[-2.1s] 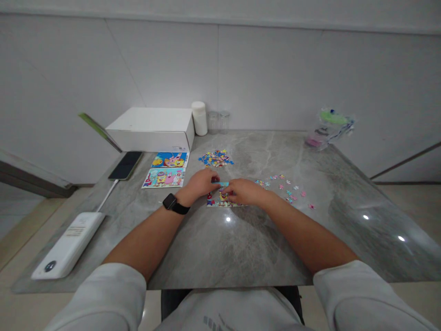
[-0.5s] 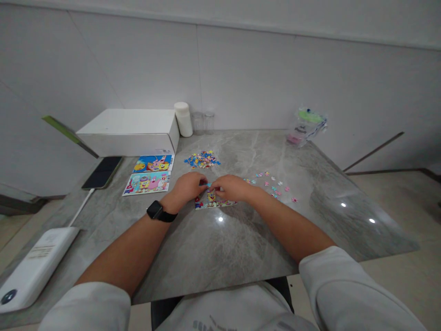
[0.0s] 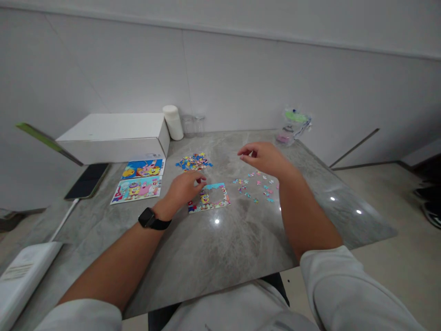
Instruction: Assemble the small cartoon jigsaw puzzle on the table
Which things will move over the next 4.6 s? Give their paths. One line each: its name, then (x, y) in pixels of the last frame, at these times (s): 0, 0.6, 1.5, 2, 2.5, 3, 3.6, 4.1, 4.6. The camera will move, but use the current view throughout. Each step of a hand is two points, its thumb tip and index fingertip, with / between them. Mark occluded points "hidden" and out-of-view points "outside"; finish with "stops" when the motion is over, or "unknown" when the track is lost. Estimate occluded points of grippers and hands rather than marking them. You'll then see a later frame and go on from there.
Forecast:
right hand: (242, 157)/(238, 156) (276, 171)/(273, 171) (272, 177)/(275, 180) (264, 179)/(263, 178) (255, 176)/(252, 174) (248, 181)/(245, 179) (248, 172)/(246, 172) (238, 182)/(235, 180) (249, 169)/(244, 168)

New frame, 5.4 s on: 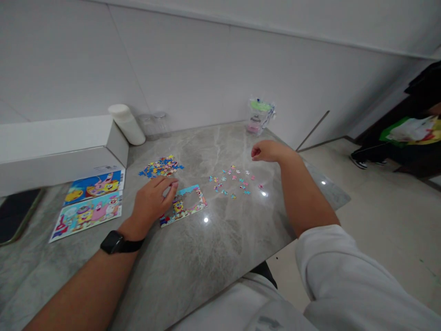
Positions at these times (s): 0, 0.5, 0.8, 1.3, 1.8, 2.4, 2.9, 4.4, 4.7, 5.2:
dark magenta puzzle piece: (261, 186) (261, 186) (256, 181) (201, 161) (184, 172) (175, 177) (176, 180) (216, 170) hidden hidden
left hand: (176, 185)/(178, 183) (176, 186)/(178, 184) (174, 184)/(177, 181) (163, 179)/(168, 176) (171, 179)/(172, 176) (173, 179)/(173, 182) (176, 181)/(175, 186) (172, 181)/(174, 181) (171, 180)/(173, 180) (164, 176)/(168, 177)
right hand: (254, 160)/(253, 159) (263, 188)/(259, 187) (259, 186)/(256, 185) (203, 164)/(202, 165) (182, 176)/(185, 172) (173, 180)/(178, 176) (173, 183)/(177, 179) (218, 170)/(217, 170) (216, 171)/(212, 171) (214, 180)/(211, 178)

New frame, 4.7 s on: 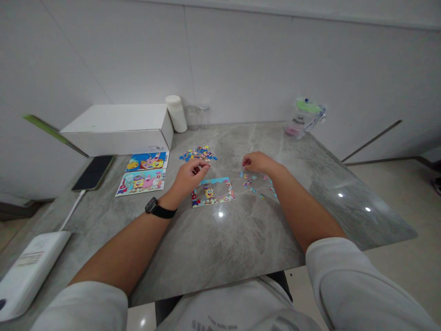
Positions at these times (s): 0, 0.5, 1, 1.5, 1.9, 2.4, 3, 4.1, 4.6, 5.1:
light blue puzzle piece: hidden (241, 174) (234, 171) (212, 167) (211, 167) (210, 170) (208, 174) (204, 187) stops
left hand: (208, 167)/(209, 168) (204, 162)/(206, 165) (205, 163)/(207, 164) (212, 167)/(210, 169) (209, 163)/(207, 168) (211, 168)/(207, 172) (208, 174)/(205, 178) (200, 185)/(198, 188) (199, 182)/(197, 183) (203, 184)/(202, 182)
right hand: (247, 168)/(243, 167) (244, 176)/(241, 174) (235, 173)/(237, 170) (213, 170)/(217, 167) (214, 174)/(215, 171) (212, 173)/(215, 174) (209, 178)/(212, 179) (215, 192)/(209, 193) stops

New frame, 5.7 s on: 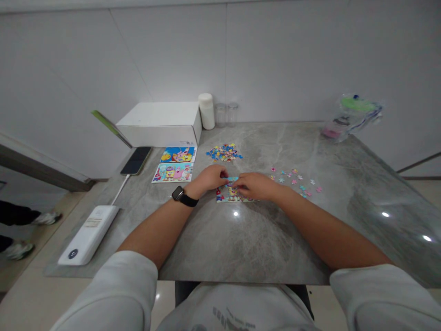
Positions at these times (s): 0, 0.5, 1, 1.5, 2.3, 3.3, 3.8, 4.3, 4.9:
blue and purple puzzle piece: hidden hidden hidden (274, 179) (275, 178) (241, 157) (238, 161) (237, 163) (237, 167)
left hand: (227, 181)/(227, 179) (226, 175)/(227, 175) (231, 167)/(232, 165) (233, 166)/(231, 169) (235, 167)/(233, 169) (233, 160)/(233, 161) (237, 161)/(233, 164) (237, 161)/(233, 166) (237, 167)/(234, 171)
right hand: (239, 191)/(234, 191) (242, 183)/(235, 181) (287, 152)/(284, 153) (293, 168)/(290, 166) (281, 181)/(276, 178) (241, 159)/(243, 157) (238, 162)/(240, 162) (237, 165)/(238, 165) (236, 169)/(238, 166)

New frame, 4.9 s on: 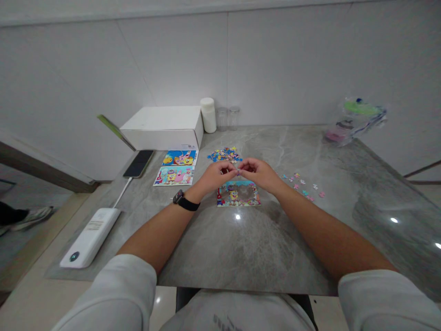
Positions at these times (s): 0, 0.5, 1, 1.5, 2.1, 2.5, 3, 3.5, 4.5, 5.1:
blue and purple puzzle piece: (238, 171) (235, 184) (232, 188) stops
pink puzzle piece: (322, 194) (322, 194) (322, 194) (322, 194) (322, 194) hidden hidden hidden (321, 193) (315, 188)
left hand: (238, 172)/(235, 175) (230, 190)/(227, 183) (232, 195)/(228, 186) (231, 194)/(227, 186) (230, 193)/(227, 186) (231, 189)/(227, 186) (238, 179)/(236, 179) (220, 192)/(219, 189) stops
right hand: (236, 173)/(238, 171) (237, 186)/(236, 186) (236, 187)/(234, 186) (236, 187)/(235, 186) (237, 187)/(234, 187) (285, 169)/(282, 170) (308, 180)/(306, 180) (309, 184)/(306, 183) (322, 195)/(319, 192) (313, 190)/(315, 191)

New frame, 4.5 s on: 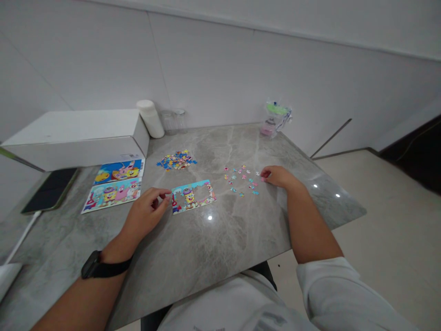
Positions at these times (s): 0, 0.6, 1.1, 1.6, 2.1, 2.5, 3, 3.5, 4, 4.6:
pink puzzle piece: (263, 178) (257, 175) (242, 164) (187, 140) (181, 159) (181, 159) (182, 159) (208, 163) (232, 164) (231, 165)
left hand: (171, 198)/(171, 195) (169, 197)/(172, 195) (167, 195)/(171, 192) (178, 146)/(179, 140) (182, 164)/(180, 166) (180, 161)/(180, 164) (180, 163)/(179, 166) (188, 168)/(188, 168) stops
right hand: (264, 180)/(262, 178) (256, 177)/(258, 177) (241, 168)/(242, 164) (187, 143)/(193, 133) (182, 163)/(183, 152) (180, 160)/(186, 163) (180, 160)/(190, 162) (207, 165)/(211, 164) (234, 165)/(233, 164) (233, 156)/(232, 155)

